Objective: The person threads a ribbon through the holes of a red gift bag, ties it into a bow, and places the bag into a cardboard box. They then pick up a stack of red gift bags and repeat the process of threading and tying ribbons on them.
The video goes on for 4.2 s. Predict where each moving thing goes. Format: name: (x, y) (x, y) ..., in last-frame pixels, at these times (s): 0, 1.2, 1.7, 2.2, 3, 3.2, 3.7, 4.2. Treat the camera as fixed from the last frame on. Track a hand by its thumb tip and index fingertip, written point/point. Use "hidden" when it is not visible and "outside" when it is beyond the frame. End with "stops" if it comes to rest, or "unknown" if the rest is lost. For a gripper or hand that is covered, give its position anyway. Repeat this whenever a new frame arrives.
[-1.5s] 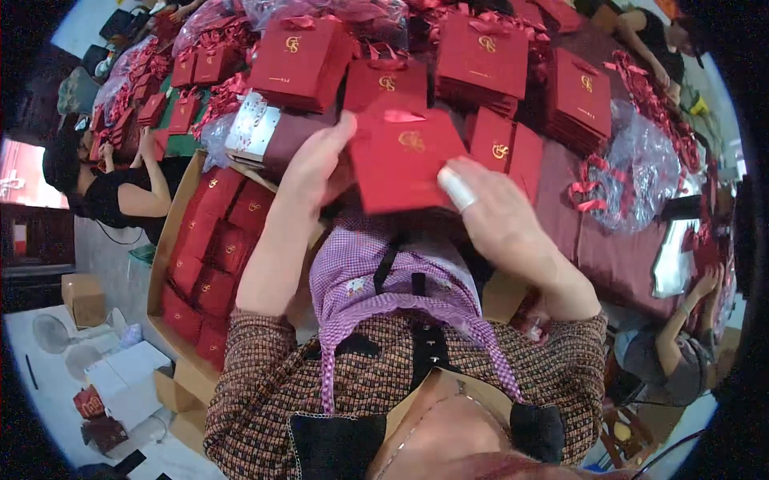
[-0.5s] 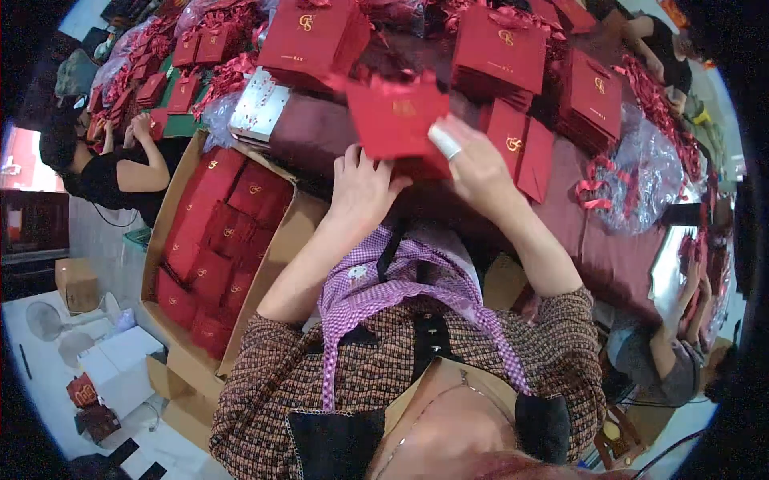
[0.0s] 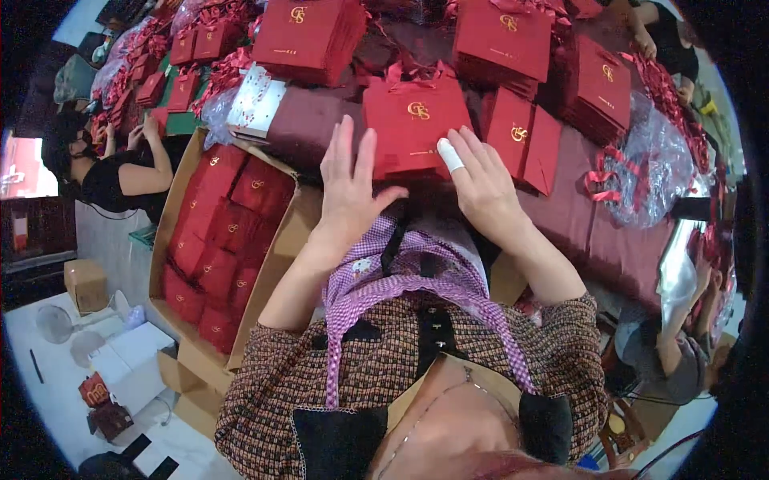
red gift bag with ribbon bow: (417, 122) (434, 110) (425, 110) stops
small stack of red gift bags with ribbons: (417, 168) (451, 131) hidden hidden hidden hidden hidden hidden
red gift bag with gold logo: (523, 139) (523, 139) (523, 139) (521, 146) (512, 167) (514, 168) (516, 174) (519, 181)
red satin ribbon: hidden hidden (594, 180) (569, 193) (599, 178) (599, 199) stops
left hand: (400, 189)/(371, 135) (428, 150)/(414, 104) (506, 119)/(481, 102) (496, 112)/(480, 100) (495, 129)/(493, 111) (499, 134)/(496, 114) (508, 139)/(510, 127) (510, 144)/(515, 131)
right hand: (459, 176)/(449, 143) (582, 189)/(586, 172) (581, 199)/(586, 191) (588, 215)/(586, 195) (563, 162)/(566, 151) (533, 159)/(538, 154) (525, 152)/(532, 150) (531, 156)/(536, 157)

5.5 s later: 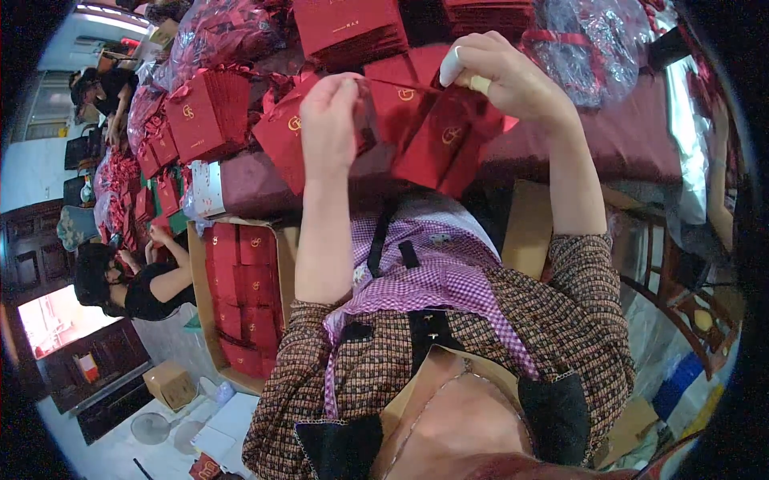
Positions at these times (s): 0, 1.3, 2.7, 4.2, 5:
red gift bag with gold logo: (447, 139) (445, 125) (432, 97) (445, 95) (451, 92)
red satin ribbon: (415, 86) (464, 120) (425, 83) (445, 75) (445, 76)
left hand: (356, 81)/(366, 80) (398, 108)/(390, 113) (408, 130)/(407, 108) (409, 125)/(409, 107) (416, 129)/(420, 109)
right hand: (452, 83)/(451, 81) (522, 120)/(524, 109) (435, 132)/(439, 126) (449, 128)/(455, 125) (443, 129)/(447, 124)

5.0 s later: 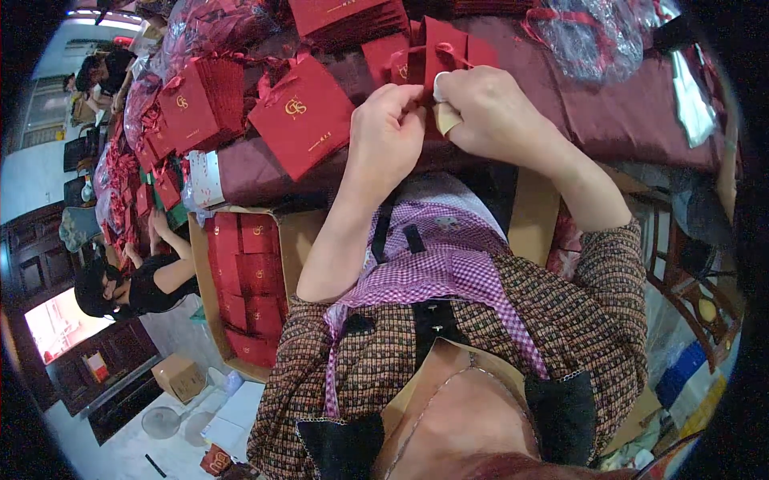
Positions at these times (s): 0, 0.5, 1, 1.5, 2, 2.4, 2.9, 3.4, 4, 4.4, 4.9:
red gift bag with gold logo: (454, 70) (453, 86) (471, 129) (469, 164) (469, 182) (464, 176) (448, 195) (424, 94) (427, 105) (429, 118) (428, 117)
red satin ribbon: (447, 53) (452, 54) (464, 118) (466, 153) (475, 176) (394, 107) (443, 131) (403, 99) (364, 73) (371, 74) (375, 73)
red satin ribbon: hidden hidden hidden hidden hidden hidden hidden (578, 19) (568, 29) (524, 49) (521, 61)
left hand: (418, 108)/(421, 88) (420, 102)/(425, 87) (424, 105)/(425, 103) (422, 134)/(435, 123) (417, 131)/(421, 135) (326, 82)/(333, 80) (434, 142)/(444, 114) (377, 108)/(379, 100) (387, 102)/(386, 84) (386, 102)/(386, 85) (393, 107)/(391, 84)
right hand: (446, 107)/(451, 103) (451, 108)/(458, 104) (448, 97)/(435, 81) (455, 120)/(459, 110) (462, 141)/(464, 127) (482, 149)/(488, 134) (467, 135)/(452, 133) (514, 35)/(516, 21) (508, 48)/(498, 33) (455, 80)/(448, 64) (429, 88)/(432, 75)

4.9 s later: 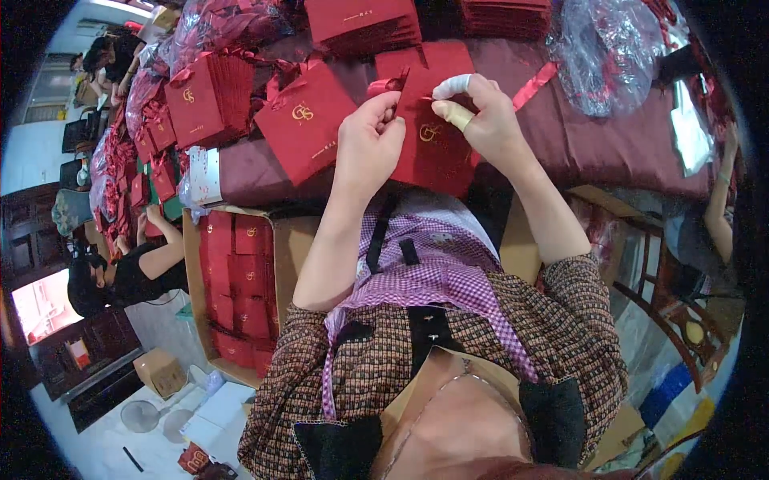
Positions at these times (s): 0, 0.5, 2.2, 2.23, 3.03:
red gift bag with gold logo: (433, 134) (436, 141) (456, 169) (457, 168) (460, 148)
red satin ribbon: (384, 86) (386, 87) (401, 153) (402, 150) (402, 90)
red satin ribbon: (530, 88) (530, 93) (411, 108) (417, 111) (479, 121)
left hand: (400, 121)/(399, 98) (411, 114)/(410, 98) (341, 87)/(343, 79) (337, 86)/(337, 77) (413, 137)/(403, 131)
right hand: (437, 106)/(441, 94) (436, 102)/(440, 94) (474, 118)/(473, 111) (475, 114)/(475, 107) (507, 113)/(523, 111)

